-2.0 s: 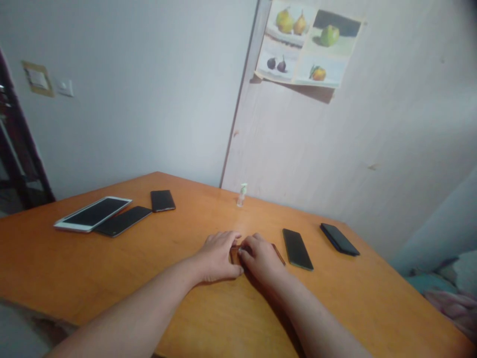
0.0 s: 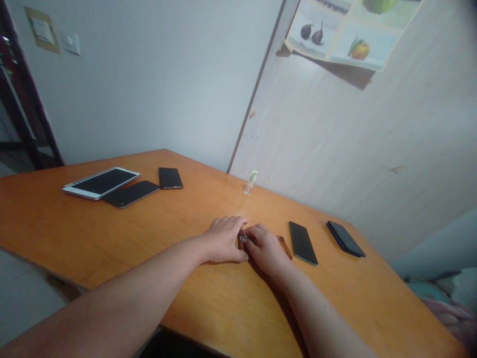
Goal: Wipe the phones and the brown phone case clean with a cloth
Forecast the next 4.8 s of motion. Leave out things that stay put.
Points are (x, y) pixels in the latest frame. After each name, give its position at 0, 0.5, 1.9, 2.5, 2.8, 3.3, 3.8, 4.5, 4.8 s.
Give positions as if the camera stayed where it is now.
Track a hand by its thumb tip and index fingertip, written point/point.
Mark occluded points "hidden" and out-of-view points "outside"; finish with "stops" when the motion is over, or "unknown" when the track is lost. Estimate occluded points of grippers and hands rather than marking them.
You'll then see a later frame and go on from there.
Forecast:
translucent brown phone case: (265, 246) (262, 246) (259, 245) (257, 244) stops
small white cloth: (243, 239) (245, 239) (272, 246) (262, 250) (266, 251) (256, 250) (256, 246) (269, 239) (255, 246)
left hand: (245, 257)/(248, 226) (246, 258)/(248, 228) (247, 259)/(248, 236) stops
right hand: (249, 243)/(241, 241) (253, 242)/(249, 243) (279, 248)/(276, 248) (270, 253)/(266, 255) (272, 252)/(270, 254) (265, 248)/(260, 250) (266, 246)/(260, 246) (271, 242)/(266, 242) (261, 246)/(257, 248)

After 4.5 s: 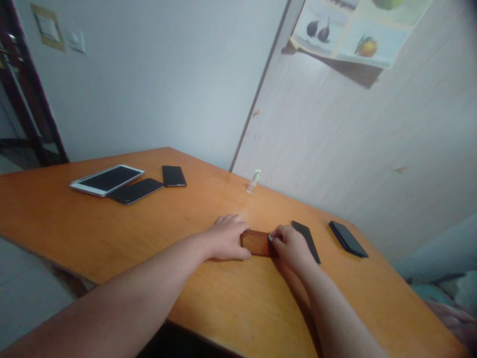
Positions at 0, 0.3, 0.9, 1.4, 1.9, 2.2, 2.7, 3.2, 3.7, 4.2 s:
small white cloth: (271, 238) (258, 245) (261, 234) (246, 219) (241, 223) (239, 229) (259, 234) (240, 226) (263, 237) (242, 231)
left hand: (249, 256)/(250, 236) (248, 255)/(249, 237) (259, 240)/(263, 235) (245, 220)/(245, 220) (239, 224)/(242, 226) (237, 229)/(239, 233) (254, 235)/(256, 239) (236, 225)/(239, 230) (263, 241)/(265, 244) (239, 231)/(243, 235)
right hand: (273, 241)/(269, 241) (264, 245)/(260, 247) (263, 233)/(265, 233) (261, 261)/(265, 233) (262, 269)/(269, 245) (266, 266)/(272, 245) (266, 268)/(269, 247) (264, 266)/(267, 240) (265, 266)/(264, 245) (266, 267)/(268, 241)

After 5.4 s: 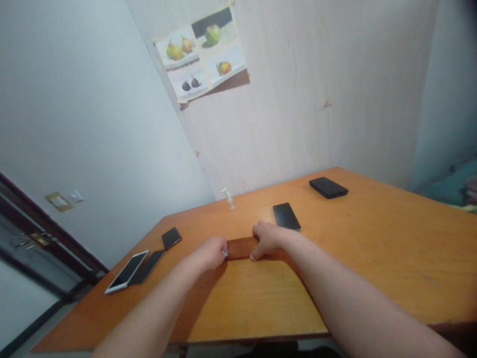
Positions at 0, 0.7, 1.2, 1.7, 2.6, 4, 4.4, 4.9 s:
small white cloth: (225, 254) (244, 246) (248, 238) (256, 235) (226, 243) (248, 244) (230, 246) (228, 248)
left hand: (224, 257)/(227, 257) (243, 248)/(243, 250) (246, 240)/(247, 241) (254, 238)/(257, 239) (224, 244)/(226, 245) (243, 248)/(248, 249) (227, 249)/(231, 250) (226, 249)/(231, 250)
right hand: (253, 263)/(255, 241) (261, 262)/(261, 241) (258, 257)/(260, 238) stops

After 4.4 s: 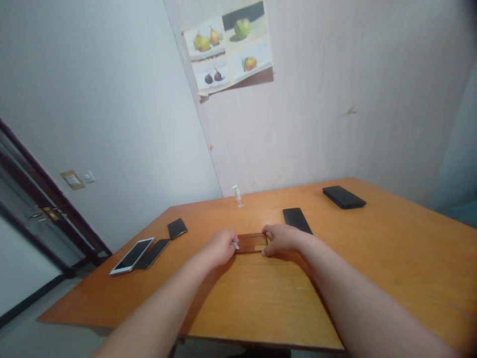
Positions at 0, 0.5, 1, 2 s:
small white cloth: (236, 244) (235, 245) (256, 249) (259, 234)
left hand: (233, 246)/(237, 248) (232, 246)/(237, 247) (248, 250)/(253, 251) (259, 232)/(259, 232)

